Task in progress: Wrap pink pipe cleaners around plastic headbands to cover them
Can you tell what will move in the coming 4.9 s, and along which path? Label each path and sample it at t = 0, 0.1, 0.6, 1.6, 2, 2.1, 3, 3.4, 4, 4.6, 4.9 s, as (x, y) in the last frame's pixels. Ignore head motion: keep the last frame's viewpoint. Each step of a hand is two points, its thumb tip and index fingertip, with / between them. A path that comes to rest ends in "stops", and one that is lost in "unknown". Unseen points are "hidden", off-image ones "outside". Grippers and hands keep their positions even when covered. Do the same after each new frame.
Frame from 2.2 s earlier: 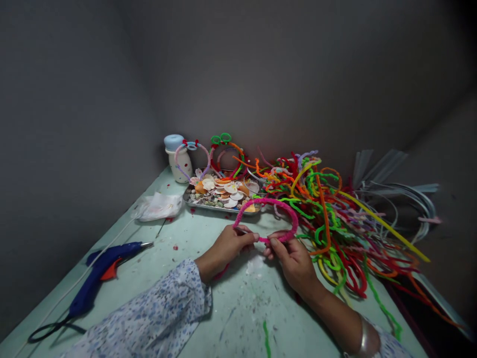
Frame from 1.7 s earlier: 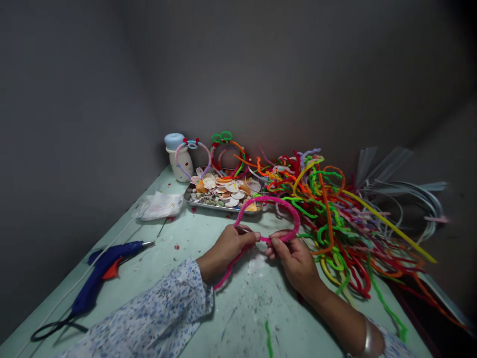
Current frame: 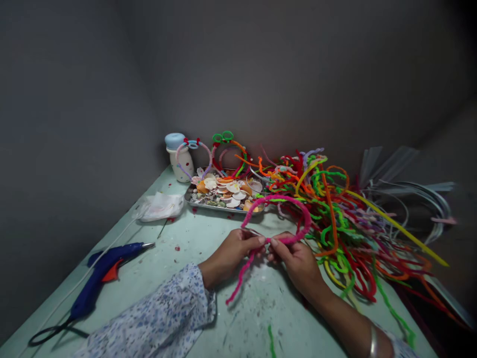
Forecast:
left hand: (268, 241)/(268, 248) (267, 241)/(270, 242) (269, 244)/(267, 239) (270, 250)/(266, 251) (270, 250)/(265, 251) (270, 249)/(265, 250) (269, 247)/(262, 249) (271, 245)/(266, 248) (265, 245)/(261, 249) stops
right hand: (271, 239)/(268, 246) (275, 236)/(272, 244) (276, 239)/(274, 251) (273, 244)/(273, 254) (272, 244)/(270, 256) (271, 244)/(270, 254) (270, 242)/(269, 253) (270, 241)/(270, 252) (267, 244)/(266, 254) (267, 244)/(267, 255) (265, 246)/(263, 260)

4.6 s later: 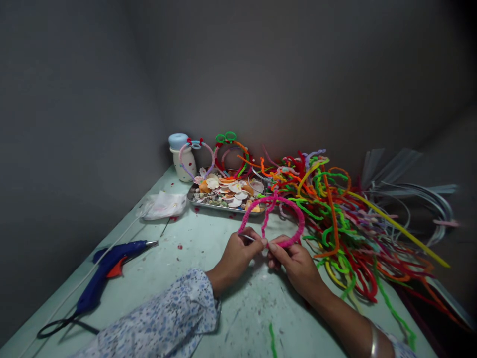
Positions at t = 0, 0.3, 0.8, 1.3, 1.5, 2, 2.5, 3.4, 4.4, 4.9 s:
headband wrapped in pink pipe cleaner: (281, 199) (279, 203) (284, 194) (283, 196) (283, 196) (285, 195) (286, 197) (290, 203) (293, 227) (297, 217)
left hand: (268, 240)/(263, 247) (264, 241)/(260, 248) (267, 244)/(263, 240) (266, 248)/(272, 243) (269, 249)/(272, 243) (270, 247)/(270, 245) (268, 245)/(269, 245) (268, 244)/(269, 241) stops
right hand: (270, 243)/(269, 254) (268, 246)/(265, 259) (274, 240)/(273, 253) (275, 243)/(274, 254) (276, 242)/(274, 254) (276, 242)/(274, 254) (276, 242)/(273, 253) (275, 242)/(273, 251) (274, 240)/(273, 249) (279, 239)/(275, 247)

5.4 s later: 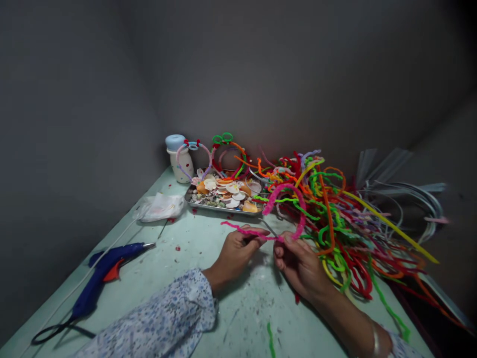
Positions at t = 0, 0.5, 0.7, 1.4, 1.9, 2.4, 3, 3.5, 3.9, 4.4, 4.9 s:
headband wrapped in pink pipe cleaner: (290, 186) (277, 195) (294, 190) (292, 194) (284, 195) stops
left hand: (263, 238)/(270, 236) (268, 247)/(274, 244) (269, 250)/(275, 246) (265, 240)/(262, 246) (264, 237)/(260, 245) (264, 238)/(261, 245) (265, 242)/(270, 235) (267, 243)/(268, 249) (264, 243)/(266, 249) (267, 243)/(267, 248) (266, 242)/(265, 246)
right hand: (283, 237)/(282, 246) (279, 241)/(279, 252) (282, 243)/(280, 253) (273, 240)/(268, 247) (269, 240)/(265, 245) (270, 240)/(267, 245) (278, 237)/(276, 248) (275, 240)/(275, 251) stops

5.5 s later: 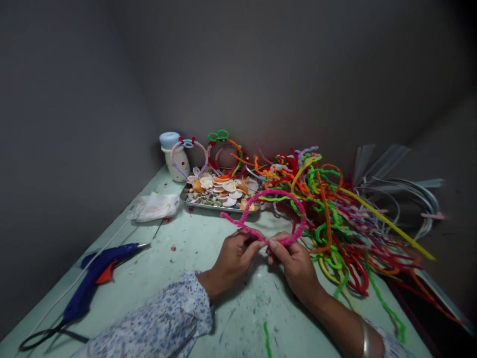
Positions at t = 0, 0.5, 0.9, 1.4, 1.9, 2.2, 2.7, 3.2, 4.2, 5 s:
headband wrapped in pink pipe cleaner: (280, 192) (281, 192) (282, 192) (264, 179) (262, 179) (268, 184) (275, 194) (274, 199) (285, 191) (272, 200)
left hand: (262, 240)/(263, 245) (263, 242)/(265, 247) (268, 248)/(270, 252) (253, 232)/(255, 233) (248, 231)/(252, 233) (252, 233)/(254, 236) (259, 238)/(259, 245) (258, 238)/(258, 245) (258, 237)/(258, 228) (258, 235)/(253, 235)
right hand: (271, 239)/(270, 250) (283, 236)/(281, 229) (314, 215)/(289, 206) (285, 227)/(282, 209) (257, 230)/(256, 223) (260, 235)/(259, 233) (266, 241)/(266, 243) (263, 245)/(262, 246) (271, 237)/(270, 239) (263, 248)/(263, 250)

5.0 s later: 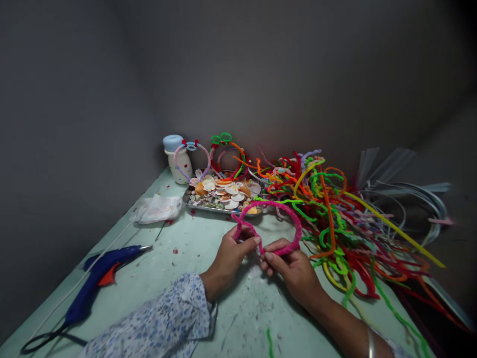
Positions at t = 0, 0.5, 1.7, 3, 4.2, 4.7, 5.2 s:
headband wrapped in pink pipe cleaner: (275, 204) (274, 204) (277, 209) (277, 221) (285, 212) (290, 212) (290, 218)
left hand: (261, 239)/(255, 239) (257, 239)/(262, 232) (262, 244)/(257, 250) (265, 245)/(260, 250) (261, 245)/(257, 238) (268, 249)/(271, 245) (265, 247)/(270, 245)
right hand: (266, 252)/(266, 254) (266, 252)/(266, 254) (265, 252)/(263, 252) (266, 254)/(267, 254) (276, 240)/(273, 246) stops

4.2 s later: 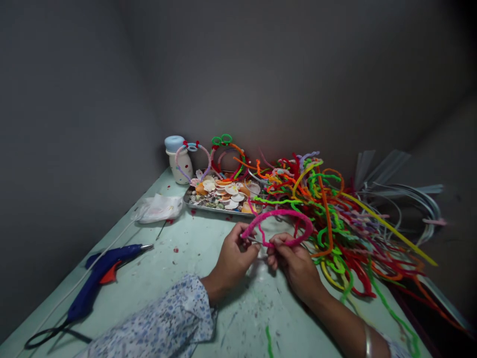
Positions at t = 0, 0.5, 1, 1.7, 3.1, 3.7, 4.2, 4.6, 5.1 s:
headband wrapped in pink pipe cleaner: (285, 212) (289, 212) (289, 217) (289, 220) (286, 230) (283, 225) (283, 225) (281, 220) (280, 227)
left hand: (261, 244)/(257, 237) (267, 247)/(270, 243) (265, 246)/(269, 243) (263, 243)/(266, 244) (265, 242)/(265, 244) (263, 240)/(261, 249) (265, 240)/(265, 250) (262, 241)/(259, 250) (255, 241)/(252, 251)

